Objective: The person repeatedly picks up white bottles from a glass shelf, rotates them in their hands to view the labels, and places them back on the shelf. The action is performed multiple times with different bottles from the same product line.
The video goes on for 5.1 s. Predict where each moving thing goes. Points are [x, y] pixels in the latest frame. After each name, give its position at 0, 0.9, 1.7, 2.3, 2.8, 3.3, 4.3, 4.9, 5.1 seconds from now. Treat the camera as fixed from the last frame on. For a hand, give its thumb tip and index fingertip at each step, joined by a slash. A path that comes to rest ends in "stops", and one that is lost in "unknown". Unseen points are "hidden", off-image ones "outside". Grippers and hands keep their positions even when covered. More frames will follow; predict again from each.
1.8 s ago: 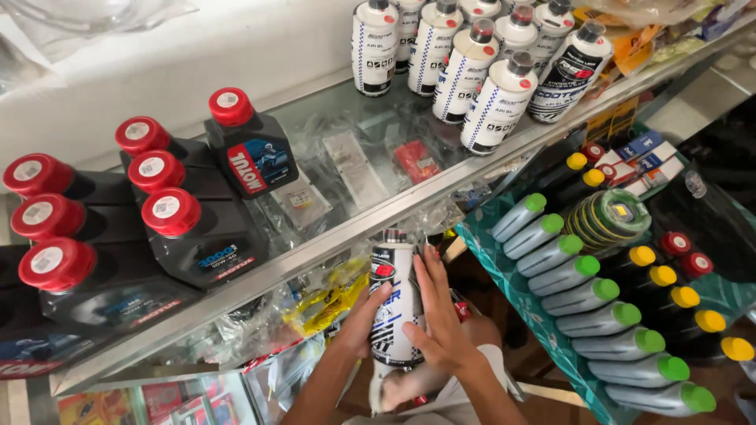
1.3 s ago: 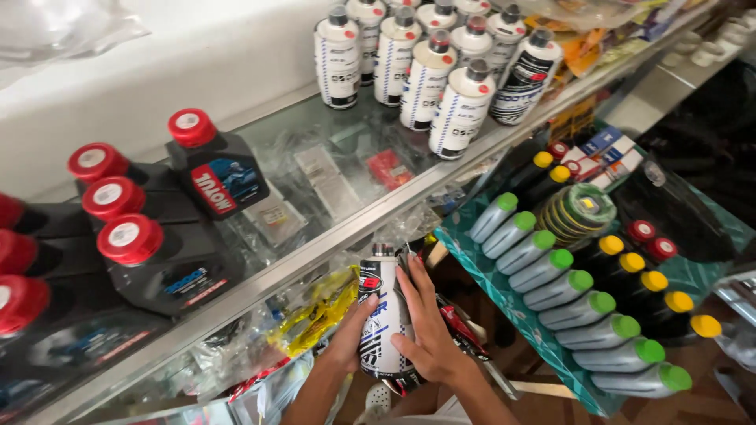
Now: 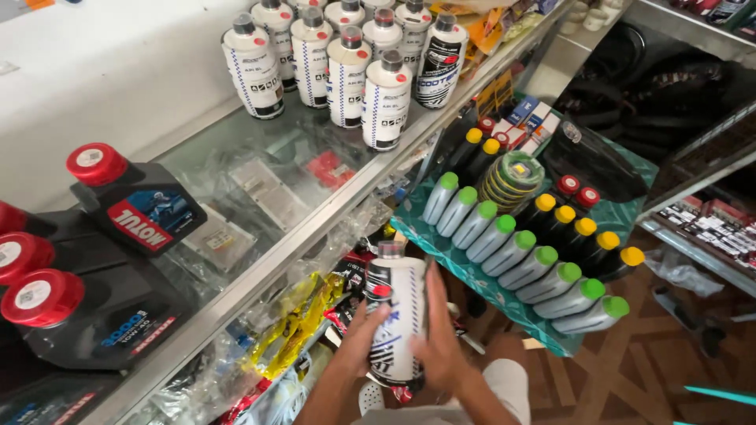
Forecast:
white scooter oil bottle: [395, 316] [486, 277] [509, 262] [493, 257] [511, 244] [522, 241] [534, 213] [494, 228] [488, 222]
small dark wiping cloth: hidden hidden [533, 211] [508, 237] [540, 193] hidden hidden hidden [517, 199]
left hand: [388, 313]/[388, 296] [486, 283]/[467, 263] [485, 263]/[483, 253] [468, 257]/[469, 248] [494, 249]/[472, 235] [515, 251]/[475, 223] [553, 234]/[493, 197] [500, 242]/[463, 211] [489, 237]/[452, 215]
right hand: [409, 337]/[426, 268] [562, 339]/[541, 268] [548, 299]/[524, 229] [509, 315]/[500, 256] [538, 279]/[538, 213] [549, 270]/[551, 199] [585, 253]/[551, 190] [531, 272]/[524, 200] [508, 271]/[512, 207]

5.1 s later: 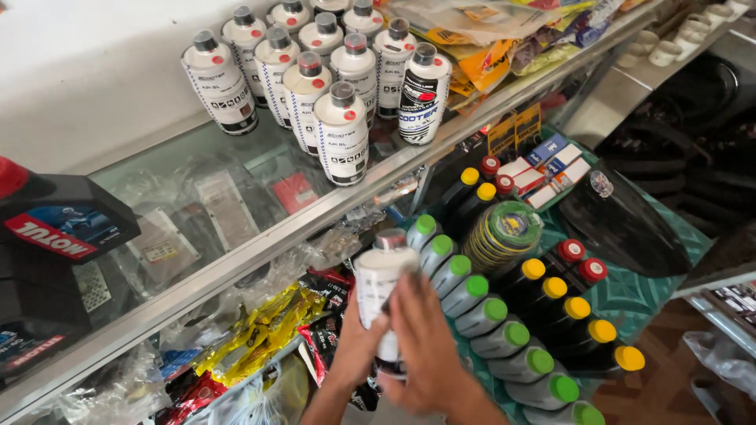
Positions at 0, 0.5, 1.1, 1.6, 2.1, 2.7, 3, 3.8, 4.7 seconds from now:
white scooter oil bottle: [386, 301] [412, 321] [439, 300] [431, 315] [404, 314] [414, 321] [406, 314] [432, 301] [440, 313]
small dark wiping cloth: [408, 287] [445, 254] [457, 277] [468, 297] hidden hidden hidden [481, 247] [483, 311]
left hand: [387, 318]/[373, 279] [418, 340]/[399, 283] [438, 324]/[408, 249] [445, 340]/[416, 272] [411, 333]/[391, 279] [420, 341]/[405, 278] [404, 326]/[391, 280] [447, 327]/[410, 260] [432, 311]/[419, 278]
right hand: [376, 368]/[391, 297] [412, 329]/[450, 256] [401, 360]/[465, 307] [434, 343]/[475, 263] [417, 388]/[434, 295] [410, 362]/[449, 288] [393, 393]/[446, 309] [448, 359]/[478, 265] [470, 344]/[464, 297]

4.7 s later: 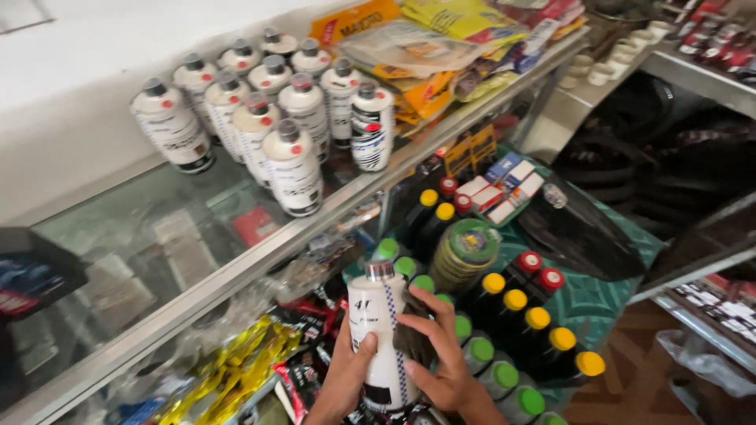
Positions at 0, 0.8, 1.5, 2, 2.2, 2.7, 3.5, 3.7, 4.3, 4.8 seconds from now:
white scooter oil bottle: [380, 336] [421, 322] [313, 323] [329, 333] [327, 327] [324, 334] [312, 339] [328, 341] [339, 348] [341, 340]
small dark wiping cloth: [416, 331] [460, 305] [323, 270] [350, 291] [336, 287] [325, 305] [349, 335] [352, 325] [363, 293] hidden
left hand: [373, 335]/[365, 303] [417, 324]/[407, 295] [322, 329]/[315, 296] [340, 346]/[323, 298] [337, 341]/[325, 299] [331, 352]/[323, 308] [317, 358]/[310, 320] [341, 359]/[323, 305] [345, 366]/[340, 312] [327, 363]/[342, 309]
right hand: [405, 366]/[397, 319] [428, 362]/[450, 304] [293, 359]/[302, 290] [330, 354]/[361, 275] [313, 395]/[329, 319] [315, 408]/[320, 327] outside/[351, 338] [338, 385]/[354, 295] [337, 374]/[364, 295] [329, 418]/[376, 331]

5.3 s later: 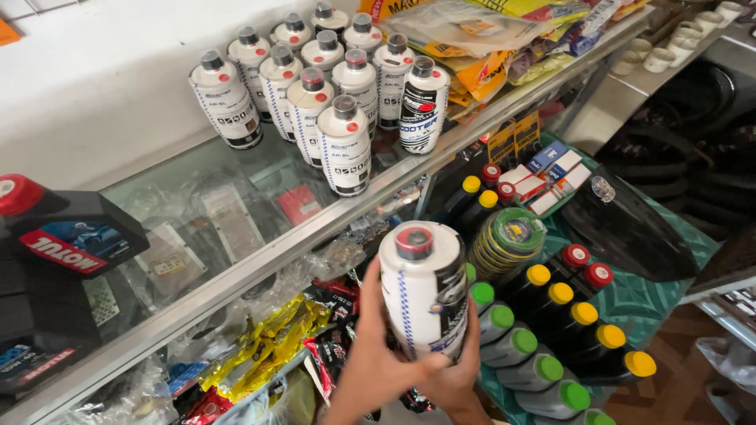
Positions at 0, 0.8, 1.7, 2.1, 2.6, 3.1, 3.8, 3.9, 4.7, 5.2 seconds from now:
white scooter oil bottle: [424, 295] [376, 300] [395, 299] [395, 303] [393, 321] [391, 310] [416, 354] [415, 351] [416, 310] [426, 170]
small dark wiping cloth: hidden hidden [428, 351] [465, 316] [415, 288] [438, 302] [436, 313] [426, 310] hidden hidden
left hand: [449, 361]/[388, 254] [395, 334]/[363, 258] [418, 340]/[380, 260] [408, 349]/[386, 268] [407, 370]/[384, 289] [413, 356]/[372, 277] [411, 400]/[419, 317] [411, 395]/[415, 310] [387, 301]/[432, 246] [415, 244]/[390, 191]
right hand: [412, 349]/[462, 299] [388, 408]/[419, 323] [456, 341]/[410, 330] [472, 324]/[476, 307] [403, 318]/[413, 258] [411, 355]/[438, 269] [427, 326]/[415, 309] [427, 326]/[413, 313] [417, 347]/[420, 269] [397, 185]/[452, 138]

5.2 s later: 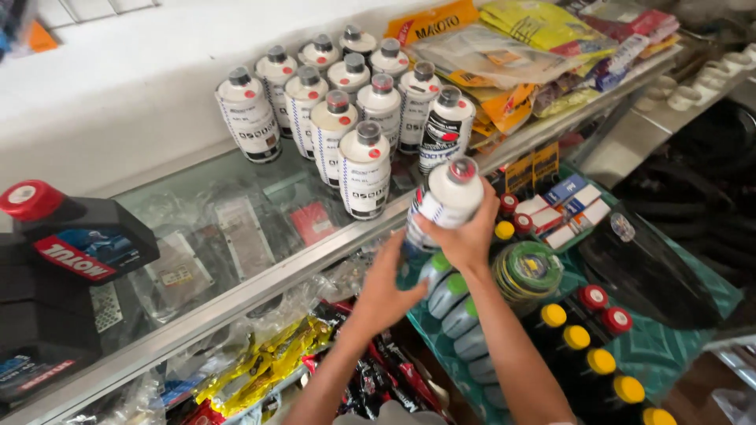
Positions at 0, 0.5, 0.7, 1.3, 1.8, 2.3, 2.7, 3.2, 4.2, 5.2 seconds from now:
white scooter oil bottle: [444, 208] [424, 166] [419, 158] [411, 151] stops
white scooter oil bottle: [380, 109] [380, 109] [380, 109] [380, 109] [380, 109] [380, 109] [380, 109] [380, 109] [375, 102] [481, 146]
small dark wiping cloth: hidden hidden hidden hidden hidden [473, 192] hidden hidden hidden [564, 78]
left hand: [429, 282]/[406, 225] [431, 245]/[415, 194] [442, 243]/[423, 194] [439, 240]/[409, 197] [440, 232]/[400, 195] [433, 242]/[397, 199] [398, 239]/[377, 215] [378, 216]/[332, 190] [374, 230]/[326, 183] [354, 329]/[336, 316]
right hand: [413, 220]/[472, 175] [393, 165]/[453, 136] [394, 166]/[448, 134] [394, 179]/[433, 149] [397, 181]/[427, 160] [445, 177]/[448, 185] [522, 173]/[544, 162] [394, 198]/[417, 170] [362, 120]/[372, 71] [509, 138]/[569, 39]

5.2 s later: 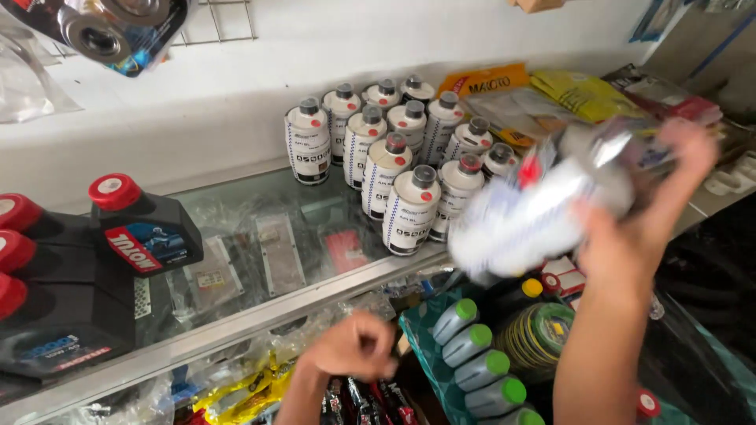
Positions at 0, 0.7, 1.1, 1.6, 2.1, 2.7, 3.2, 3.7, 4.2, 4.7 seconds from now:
white scooter oil bottle: [543, 210] [424, 385] [405, 373] [410, 372] [406, 368] [416, 378] [455, 388] [527, 424] [498, 401] [449, 381]
small dark wiping cloth: [650, 165] [473, 338] hidden hidden hidden hidden hidden hidden outside [469, 406]
left hand: [382, 368]/[366, 351] [415, 404]/[416, 374] [399, 389]/[399, 368] [397, 377]/[405, 371] [389, 371]/[408, 368] [405, 388]/[406, 367] [433, 384]/[444, 376] [502, 412]/[513, 414] [486, 398]/[497, 399] [432, 389]/[445, 385]
right hand: [580, 210]/[662, 132] [477, 351]/[487, 333] outside/[445, 405] outside/[424, 415] outside outside/[459, 382] [478, 423]/[510, 353] outside/[586, 379] outside outside/[448, 413]

